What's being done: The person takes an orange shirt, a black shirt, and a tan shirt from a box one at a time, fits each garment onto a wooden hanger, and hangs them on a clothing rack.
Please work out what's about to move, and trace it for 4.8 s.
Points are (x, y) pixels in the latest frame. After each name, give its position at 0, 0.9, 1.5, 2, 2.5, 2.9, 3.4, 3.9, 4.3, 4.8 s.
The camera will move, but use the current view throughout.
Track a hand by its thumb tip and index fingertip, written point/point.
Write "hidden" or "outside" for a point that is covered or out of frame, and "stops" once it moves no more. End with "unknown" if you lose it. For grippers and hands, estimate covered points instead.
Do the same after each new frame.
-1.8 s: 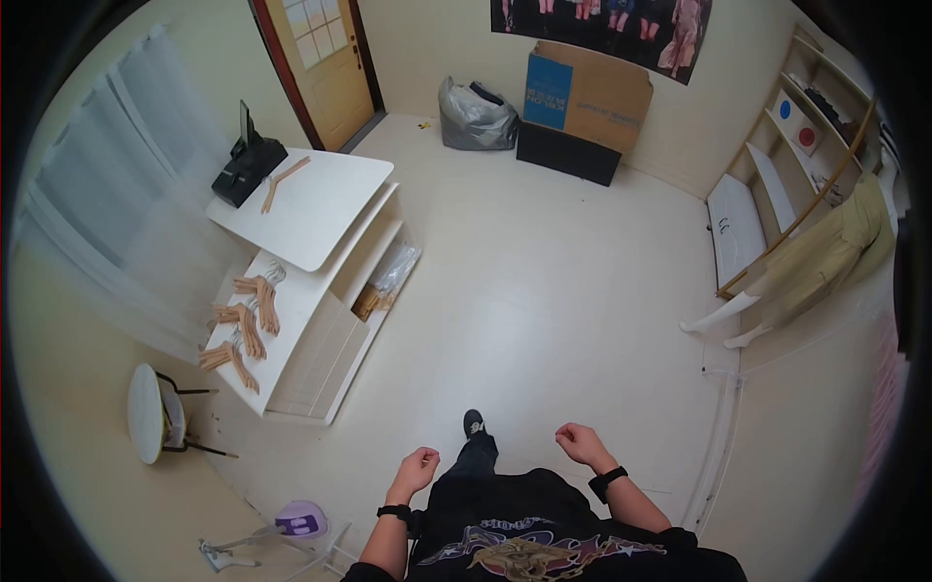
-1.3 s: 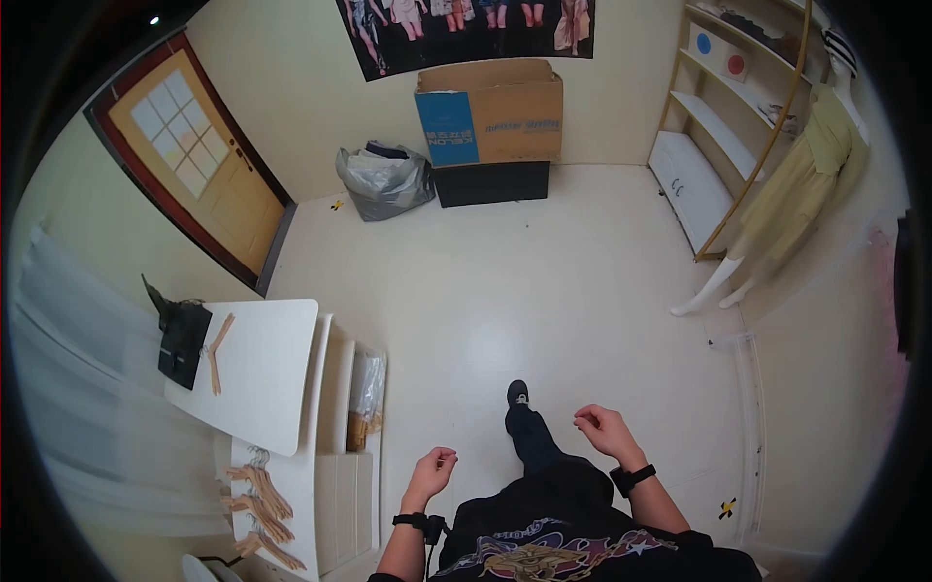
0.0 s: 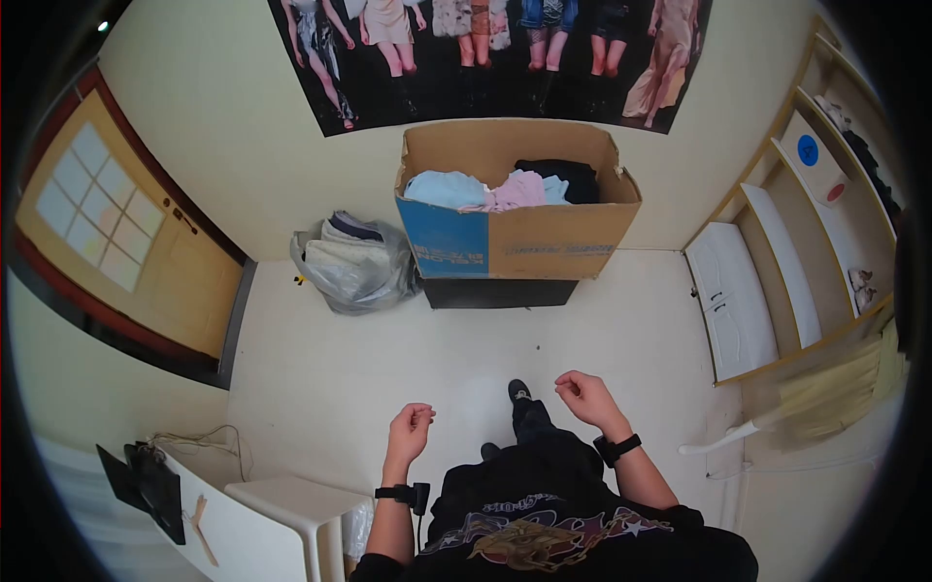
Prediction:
black shirt: (561, 178) (561, 178) (561, 178) (561, 178) (561, 178) (561, 178) (561, 178) (561, 178) (560, 176) (561, 158)
left hand: (426, 411)/(428, 409) (358, 401)/(361, 403) (371, 241)/(374, 244) (423, 174)/(424, 177) (422, 183)/(422, 186) (422, 186)/(423, 189) (424, 184)/(424, 192) (438, 178)/(437, 185) (437, 180)/(436, 186) (430, 181)/(429, 187)
right hand: (561, 387)/(560, 383) (406, 253)/(405, 256) (523, 187)/(522, 187) (550, 197)/(568, 197) (532, 195)/(553, 190) (523, 192)/(540, 189) (536, 197)/(542, 203) (586, 210)/(587, 222) (579, 202)/(579, 215) (573, 187)/(574, 192)

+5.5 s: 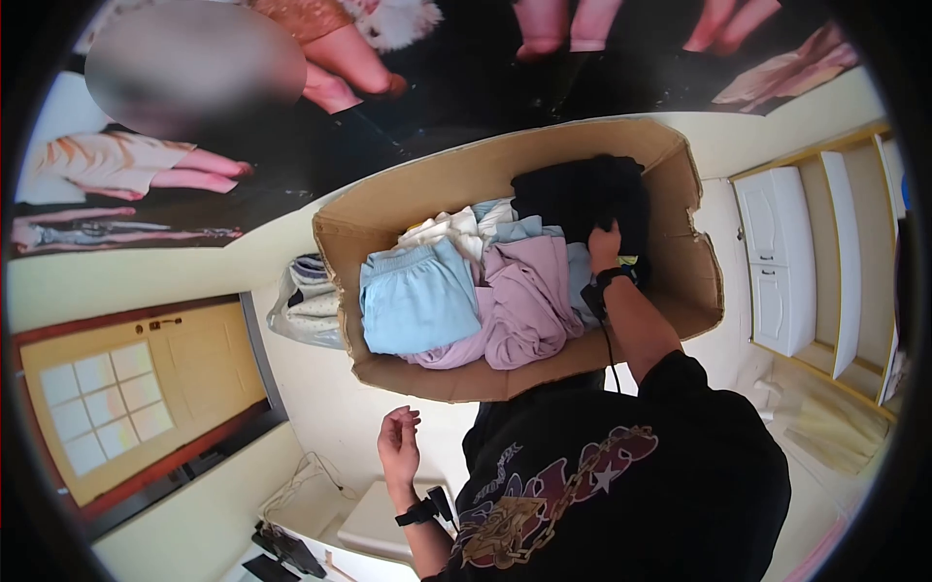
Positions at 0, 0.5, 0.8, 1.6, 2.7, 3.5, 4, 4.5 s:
black shirt: (585, 196) (549, 165) (307, 458) outside outside outside outside outside
left hand: (406, 416)/(408, 410) (396, 448)/(399, 440) (356, 546)/(350, 504) outside outside outside outside outside
right hand: (589, 216)/(605, 216) (561, 209)/(566, 179) (411, 486)/(376, 455) outside outside outside outside (293, 580)/(300, 578)

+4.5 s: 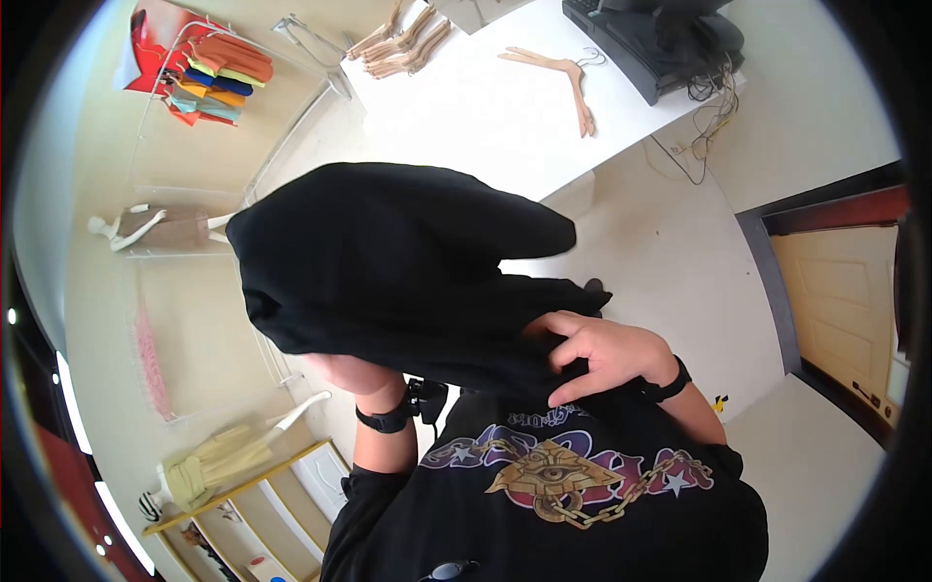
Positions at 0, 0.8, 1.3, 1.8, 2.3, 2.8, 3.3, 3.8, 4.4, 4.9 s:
black shirt: (400, 269) (313, 283) (341, 294) (349, 365) (420, 322) (374, 298) (419, 292) (494, 287) (515, 258) (467, 248)
left hand: (312, 319)/(293, 299) (248, 306)/(255, 275) (390, 344)/(392, 339) (408, 331)/(371, 256) (368, 302)/(369, 300) (337, 316)/(338, 314) (406, 340)/(405, 300) (474, 308)/(479, 295) (449, 241)/(454, 242) (432, 249)/(437, 247)
right hand: (554, 405)/(551, 375) (464, 352)/(450, 341) (380, 302)/(355, 296) (388, 457)/(387, 467) (545, 342)/(530, 329) (426, 308)/(414, 266) (406, 306)/(382, 293) (470, 285)/(452, 267) (566, 273)/(542, 255) (481, 283)/(481, 234)

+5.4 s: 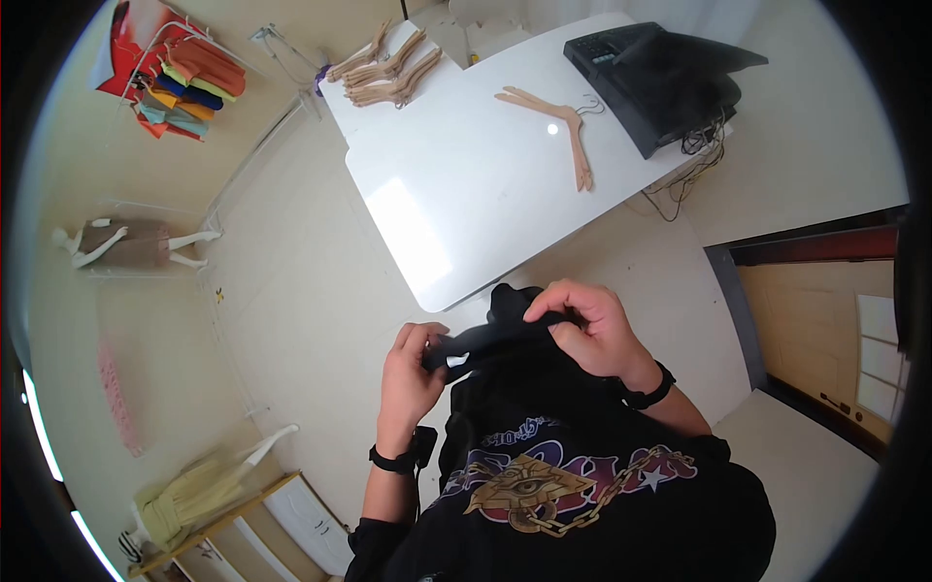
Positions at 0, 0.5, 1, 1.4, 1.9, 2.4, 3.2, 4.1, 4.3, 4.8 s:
black shirt: (498, 338) (486, 295) (479, 232) (478, 223) (486, 253) (454, 383) (473, 532) (341, 521) (315, 509) (263, 490)
wooden hanger: (569, 115) (569, 115) (569, 115) (568, 117) (566, 105) (503, 68) (478, 450) (352, 477) (322, 456) (279, 451)
left hand: (434, 363)/(441, 336) (405, 313)/(416, 307) (436, 272)/(436, 263) (452, 266)/(447, 256) (426, 293)/(427, 285) (419, 419)/(422, 407) (463, 560)/(467, 551) (336, 547)/(334, 541) (308, 533)/(310, 528) (254, 506)/(255, 503)
right hand: (554, 321)/(535, 315) (564, 256)/(553, 248) (564, 164)/(574, 154) (576, 167)/(587, 157) (574, 134)/(584, 140) (502, 192)/(500, 197) (483, 495)/(474, 495) (357, 491)/(349, 488) (320, 473)/(323, 465) (272, 471)/(271, 461)

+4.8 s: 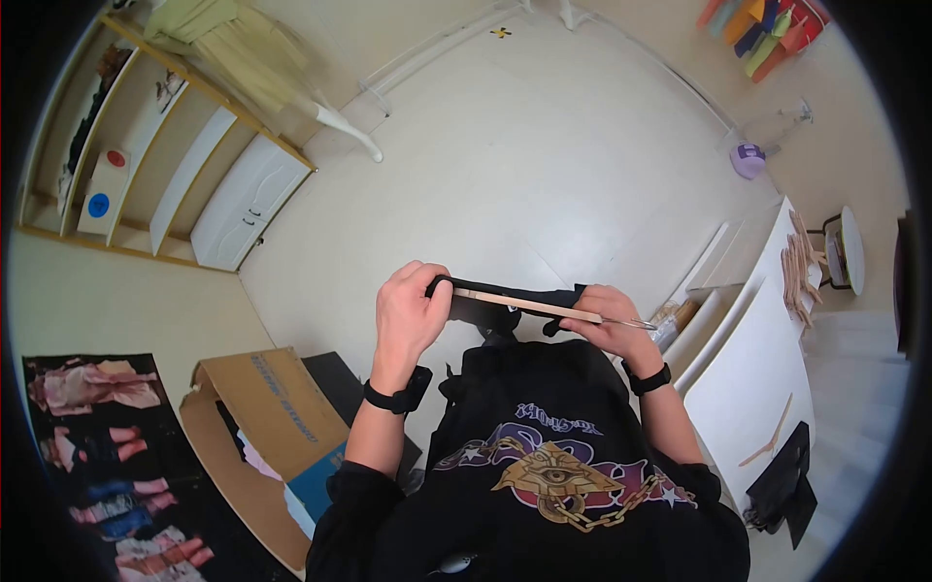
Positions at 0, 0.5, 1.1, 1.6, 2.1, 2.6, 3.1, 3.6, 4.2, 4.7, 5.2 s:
black shirt: (502, 306) (459, 220) (472, 44) outside outside outside outside outside outside outside outside
wooden hanger: (575, 314) (514, 228) (502, 32) outside outside outside outside outside outside outside outside
left hand: (440, 281)/(444, 277) (463, 219)/(468, 205) (449, 65)/(447, 54) (465, 5)/(463, 4) outside outside outside outside outside outside outside
right hand: (562, 327)/(578, 322) (497, 240)/(507, 229) (489, 51)/(496, 51) (579, 33)/(580, 27) outside outside outside outside outside outside outside

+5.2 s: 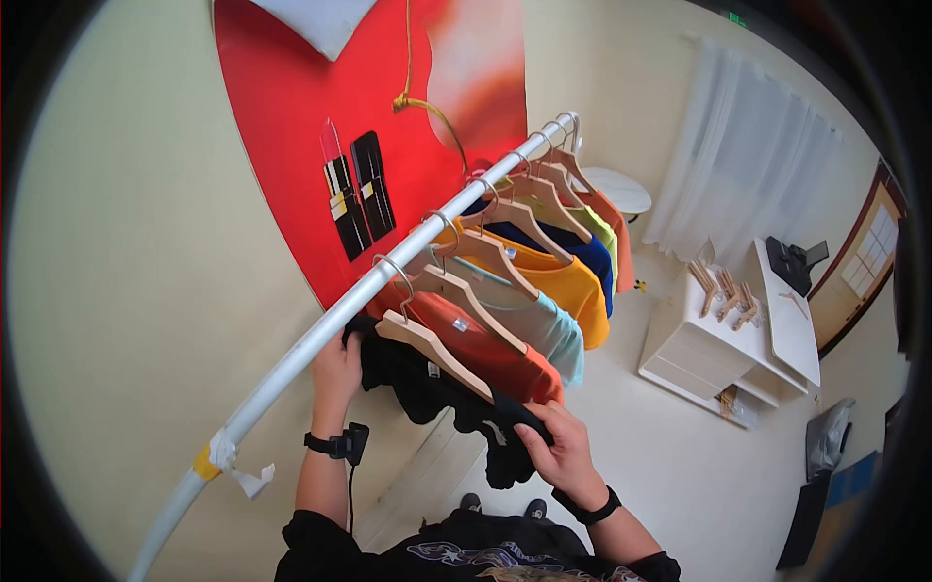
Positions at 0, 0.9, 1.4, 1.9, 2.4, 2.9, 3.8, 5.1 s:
black shirt: (444, 400) (477, 415) (477, 415) hidden hidden hidden hidden hidden
left hand: (348, 338)/(351, 311) (428, 453)/(427, 453) (621, 460)/(619, 455) (712, 478)/(708, 476) (772, 439)/(768, 440) (809, 432)/(806, 432) (849, 466)/(847, 467) unknown
right hand: (518, 428)/(520, 409) (591, 464)/(594, 461) (669, 479)/(667, 477) (715, 520)/(711, 520) (785, 480)/(782, 481) (809, 474)/(806, 476) unknown

